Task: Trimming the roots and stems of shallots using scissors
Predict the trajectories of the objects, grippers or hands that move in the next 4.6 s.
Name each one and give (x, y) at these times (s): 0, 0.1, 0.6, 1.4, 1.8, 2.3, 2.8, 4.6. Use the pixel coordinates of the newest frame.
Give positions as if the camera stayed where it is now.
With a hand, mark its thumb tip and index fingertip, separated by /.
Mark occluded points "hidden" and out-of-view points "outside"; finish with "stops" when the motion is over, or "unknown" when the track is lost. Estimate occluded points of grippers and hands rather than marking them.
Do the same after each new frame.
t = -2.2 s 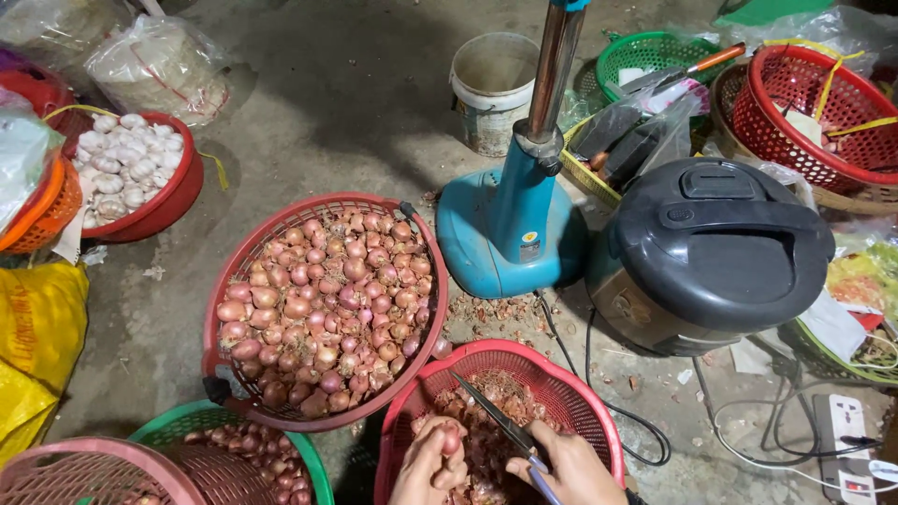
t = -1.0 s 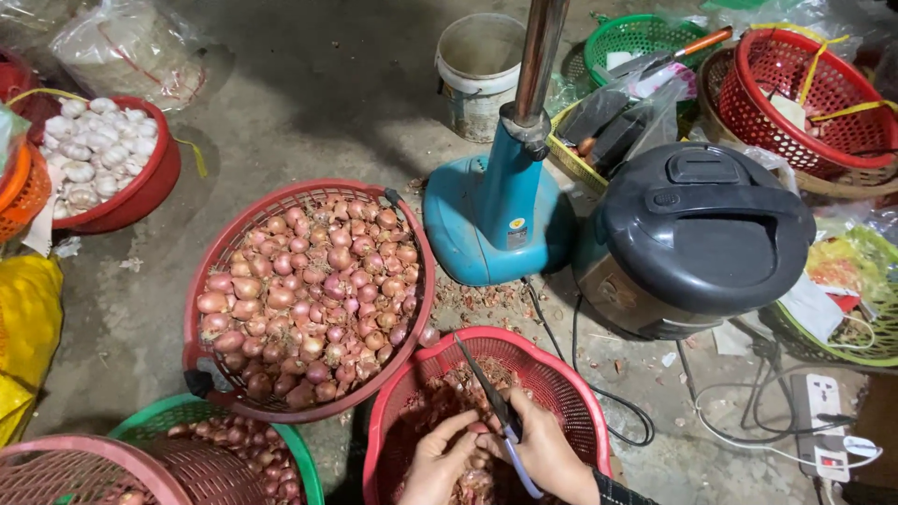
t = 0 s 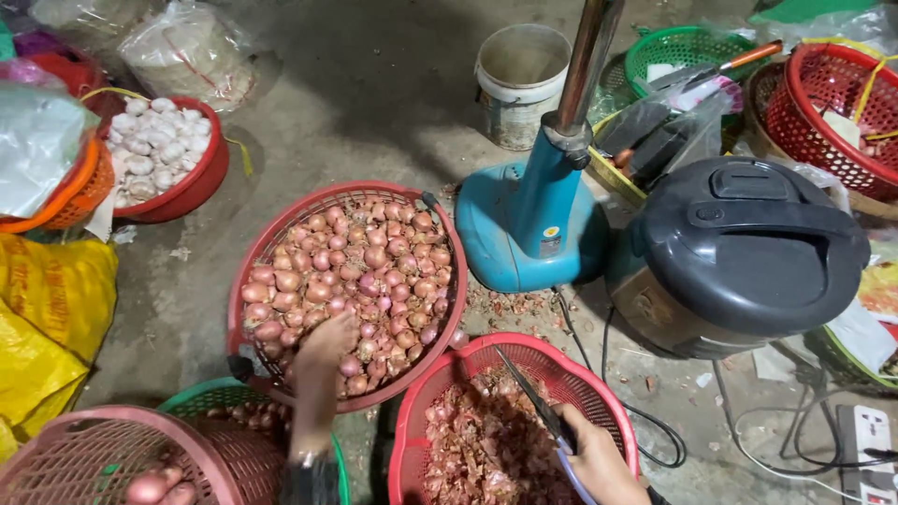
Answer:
scissors with purple handles: (551, 422) (552, 423) (542, 425) (519, 440) (520, 439) (518, 437) (533, 433) (532, 433)
purple-pink shallot: hidden hidden hidden (453, 413) (473, 438) (457, 428) (457, 414) hidden
left hand: (353, 330)/(355, 349) (366, 330)/(376, 307) (373, 328)/(381, 317) (455, 419)/(461, 400) (468, 439)/(476, 436) (467, 440)/(458, 414) (459, 440)/(453, 395) (438, 405)/(436, 358)
right hand: (547, 446)/(545, 426) (549, 447)/(546, 428) (533, 452)/(541, 438) (513, 475)/(531, 422) (512, 474)/(546, 449) (510, 471)/(540, 438) (520, 466)/(557, 446) (524, 467)/(548, 439)

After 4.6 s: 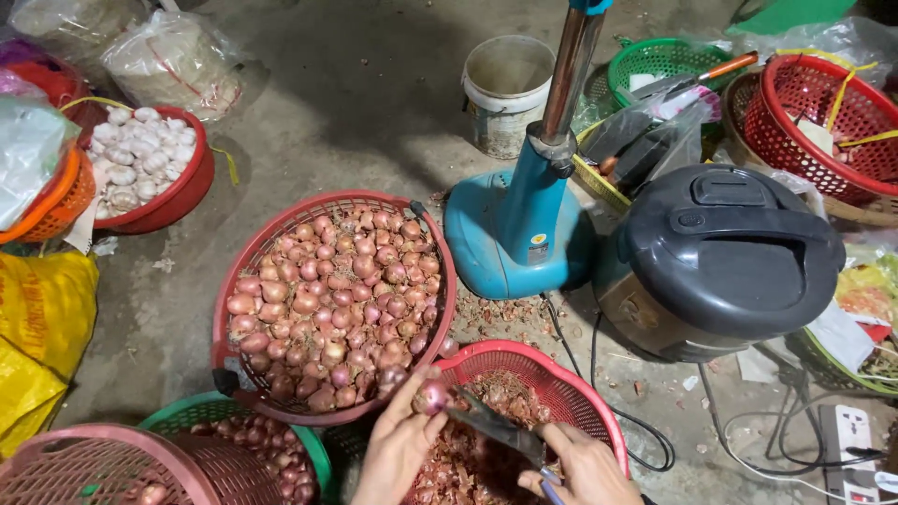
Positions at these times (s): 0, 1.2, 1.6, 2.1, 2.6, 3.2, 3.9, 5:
scissors with purple handles: (525, 442) (513, 446) (516, 444) (511, 447) (539, 430) (526, 431) (514, 440) (511, 440)
large purple shallot: (431, 397) (445, 418) (440, 416) (445, 425) hidden hidden hidden hidden
reddish-brown shallot: hidden hidden hidden hidden hidden (391, 354) (456, 426) (444, 410)
left hand: (430, 415)/(428, 368) (462, 439)/(442, 393) (461, 434)/(430, 395) (468, 433)/(430, 406) (350, 330)/(359, 318) (387, 363)/(399, 341) (448, 436)/(448, 412) (448, 425)/(435, 412)
right hand: (517, 477)/(540, 447) (506, 490)/(536, 449) (505, 480)/(536, 458) (500, 478)/(536, 462) (527, 457)/(554, 447) (515, 465)/(531, 429) (505, 469)/(543, 454) (501, 479)/(532, 444)

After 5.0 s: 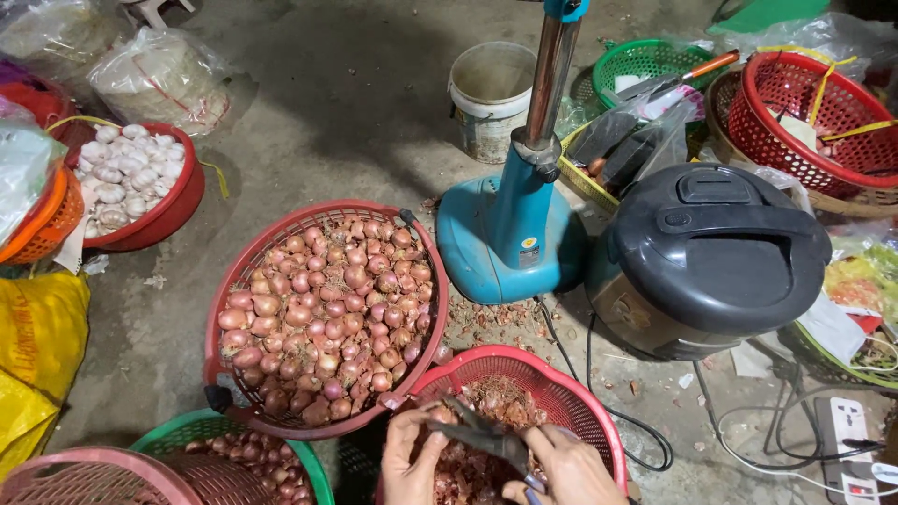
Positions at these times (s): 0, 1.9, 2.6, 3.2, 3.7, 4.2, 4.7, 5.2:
scissors with purple handles: (507, 446) (528, 435) (514, 439) (509, 442) (516, 442) (529, 434) (555, 461) (569, 496)
copper-skinned shallot: hidden hidden (418, 396) (449, 427) (444, 419) hidden hidden hidden
left hand: (444, 433)/(430, 420) (332, 341)/(328, 319) (413, 410)/(413, 378) (445, 438)/(440, 403) (453, 440)/(437, 410) (351, 358)/(342, 330) (407, 325)/(415, 320) (445, 445)/(457, 408)
right hand: (498, 486)/(528, 450) (519, 464)/(533, 442) (506, 474)/(523, 435) (496, 475)/(529, 453) (503, 481)/(536, 455) (523, 462)/(550, 451) (547, 493)/(566, 474) outside/(582, 485)

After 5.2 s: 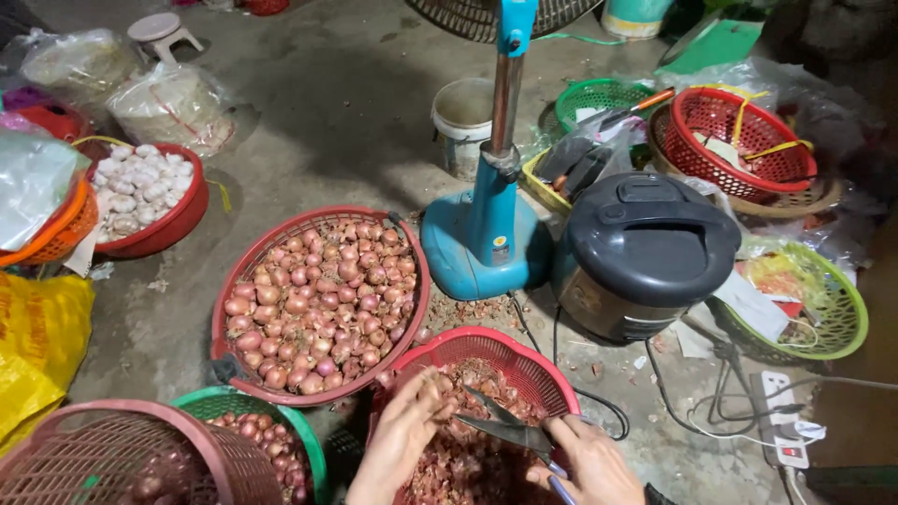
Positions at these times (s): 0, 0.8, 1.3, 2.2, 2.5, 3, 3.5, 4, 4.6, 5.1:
scissors with purple handles: (532, 438) (507, 411) (496, 412) (485, 409) (485, 411) (484, 411) (501, 409) (497, 412) (485, 409) (477, 411)
small pink shallot: (436, 391) (453, 402) (441, 392) (432, 399) (432, 401) (430, 401) hidden hidden hidden hidden
copper-skinned shallot: hidden hidden hidden hidden hidden hidden hidden hidden (406, 375) (430, 405)
left hand: (427, 393)/(438, 367) (457, 416)/(450, 394) (433, 407)/(436, 384) (437, 405)/(430, 390) (442, 411)/(426, 395) (440, 410)/(425, 393) (362, 344)/(373, 343) (373, 360)/(382, 361) (400, 384)/(405, 355) (433, 406)/(442, 390)
right hand: (524, 472)/(544, 431) (496, 433)/(522, 420) (489, 442)/(504, 404) (476, 440)/(502, 410) (476, 435)/(506, 421) (475, 439)/(505, 421) (491, 432)/(516, 420) (488, 434)/(514, 425) (480, 440)/(500, 416) (469, 442)/(491, 409)

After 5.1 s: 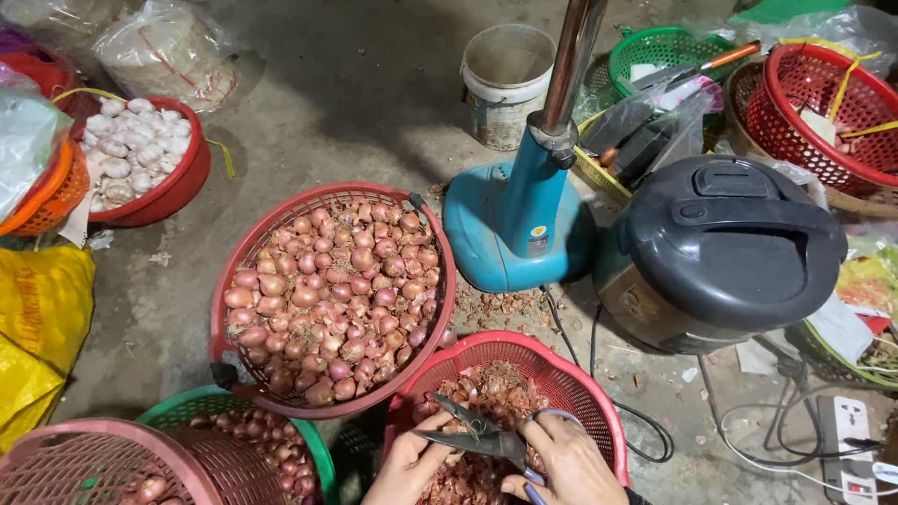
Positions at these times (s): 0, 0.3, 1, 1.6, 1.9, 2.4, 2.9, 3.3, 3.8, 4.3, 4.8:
scissors with purple handles: (507, 445) (508, 445) (513, 440) (507, 437) (523, 434) (533, 431) (512, 440) (504, 438) (508, 445) (537, 432) (521, 439)
copper-skinned shallot: (452, 432) (443, 433) (448, 422) (449, 428) (405, 418) hidden hidden hidden hidden hidden hidden
large papery shallot: hidden hidden hidden hidden hidden hidden (428, 396) (454, 427) (457, 432) (442, 430) (436, 425)
left hand: (455, 436)/(465, 412) (454, 437)/(467, 421) (459, 439)/(446, 407) (458, 439)/(447, 423) (397, 428)/(399, 414) (384, 343)/(384, 346) (425, 423)/(423, 369) (456, 430)/(470, 417) (462, 442)/(468, 423) (449, 448)/(458, 417) (436, 437)/(443, 401)
right hand: (497, 485)/(522, 440) (499, 481)/(537, 459) (502, 471)/(538, 454) (498, 471)/(526, 448) (510, 462)/(539, 452) (518, 457)/(550, 449) (506, 478)/(523, 432) (493, 480)/(513, 420) (496, 479)/(533, 454) (521, 459)/(554, 448) (515, 473)/(533, 439)

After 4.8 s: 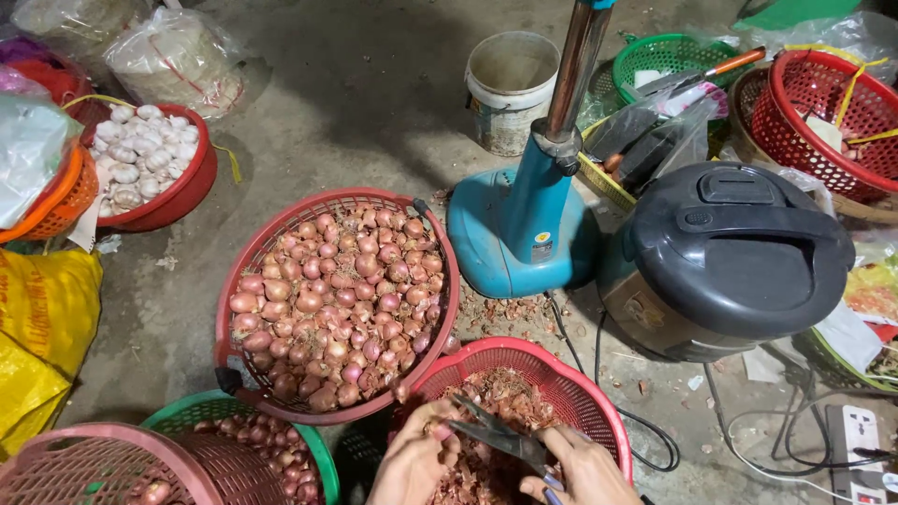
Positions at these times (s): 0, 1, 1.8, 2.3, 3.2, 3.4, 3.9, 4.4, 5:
scissors with purple handles: (525, 447) (513, 444) (515, 446) (523, 446) (536, 442) (537, 443) (519, 445) (505, 451) (509, 444)
large papery shallot: (439, 432) (458, 422) (454, 417) (446, 419) hidden hidden hidden hidden hidden
round pink shallot: hidden hidden hidden hidden hidden hidden (403, 406) (452, 447) (446, 424)
left hand: (439, 444)/(446, 408) (451, 438)/(448, 411) (452, 435)/(440, 409) (449, 435)/(448, 403) (341, 367)/(353, 359) (360, 367)/(358, 369) (411, 418)/(415, 385) (449, 458)/(460, 448) (451, 444)/(427, 392)
right hand: (518, 482)/(537, 448) (502, 483)/(531, 443) (505, 483)/(537, 453) (513, 476)/(541, 456) (524, 471)/(549, 454) (525, 471)/(547, 455) (511, 485)/(529, 441) (496, 487)/(525, 462) (499, 478)/(535, 455)

